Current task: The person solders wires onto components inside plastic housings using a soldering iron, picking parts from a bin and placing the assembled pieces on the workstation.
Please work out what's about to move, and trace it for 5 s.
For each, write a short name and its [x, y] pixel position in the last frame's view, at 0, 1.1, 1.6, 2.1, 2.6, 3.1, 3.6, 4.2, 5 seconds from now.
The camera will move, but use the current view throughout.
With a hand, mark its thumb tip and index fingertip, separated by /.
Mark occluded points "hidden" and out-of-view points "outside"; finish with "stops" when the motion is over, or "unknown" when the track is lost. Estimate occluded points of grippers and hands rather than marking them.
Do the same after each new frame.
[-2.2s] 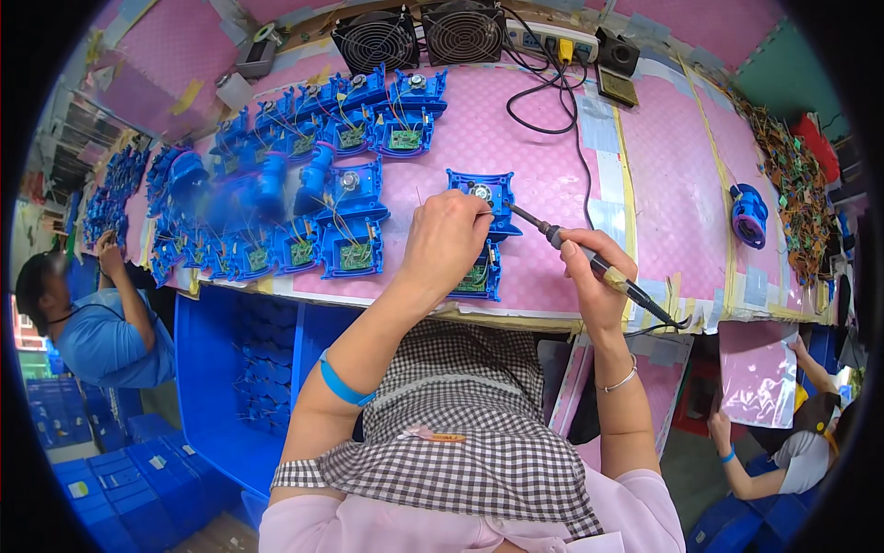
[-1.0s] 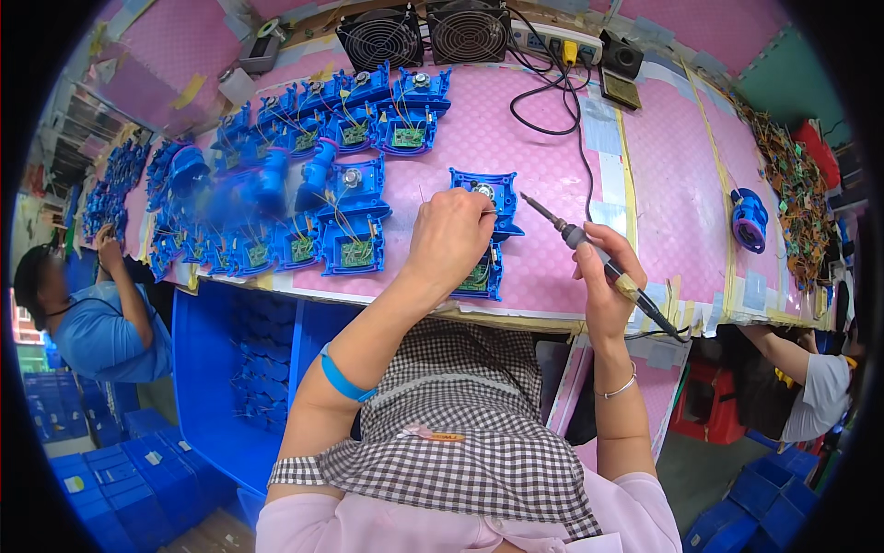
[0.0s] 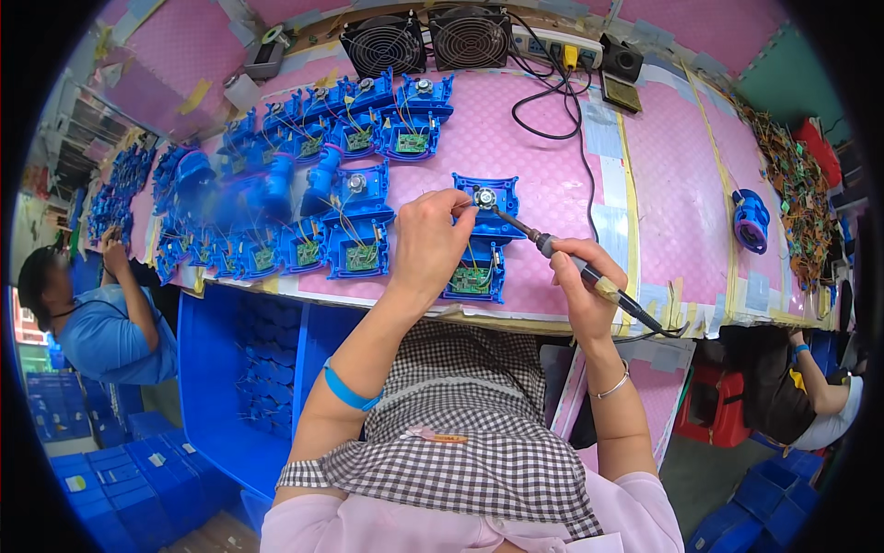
soldering iron: [569, 260] [576, 251] [612, 243] [608, 231] [622, 245] [609, 244] [717, 276] [672, 230] [578, 209]
blue housing with speaker and circuit board: [479, 238] [479, 238] [468, 252] [470, 244] [480, 264] [161, 238] hidden hidden hidden
blue housing half with speaker: [750, 221] [750, 221] [750, 221] [750, 221] [750, 221] [750, 221] [750, 221] [631, 172] [533, 176]
blue housing half with circuit board: hidden hidden hidden hidden hidden hidden hidden [630, 200] [473, 276]
left hand: [470, 211]/[466, 203] [471, 216]/[470, 205] [488, 213]/[482, 218] [520, 236]/[506, 230] [509, 250]/[507, 245] [201, 241]/[196, 228] [170, 275]/[187, 284] [357, 290]/[358, 305] [453, 271]/[431, 278]
right hand: [557, 256]/[556, 243] [565, 248]/[563, 236] [612, 245]/[601, 229] [600, 221]/[590, 208] [613, 225]/[605, 210] [600, 230]/[594, 218] [714, 236]/[719, 233] [652, 212]/[666, 212] [546, 205]/[563, 198]

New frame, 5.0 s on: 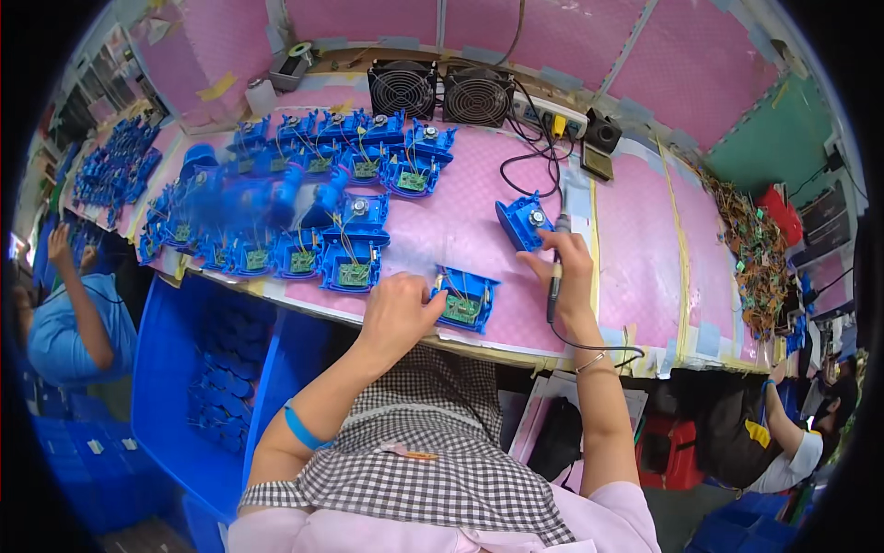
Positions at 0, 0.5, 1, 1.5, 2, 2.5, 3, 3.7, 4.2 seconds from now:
soldering iron: [558, 256] [569, 292] [541, 299] [537, 299] [557, 296] stops
blue housing half with speaker: [525, 223] [483, 239] stops
left hand: [443, 296]/[421, 301] [401, 246]/[408, 251] [448, 250]/[451, 242] [451, 248]/[455, 242] [469, 251]/[471, 242] [478, 251]/[480, 245] [430, 233]/[419, 229] [460, 247]/[454, 241] [477, 258]/[476, 254]
right hand: [531, 250]/[547, 245] [539, 289]/[546, 281] [533, 292]/[527, 281] [526, 291]/[523, 280] [545, 287]/[542, 278] stops

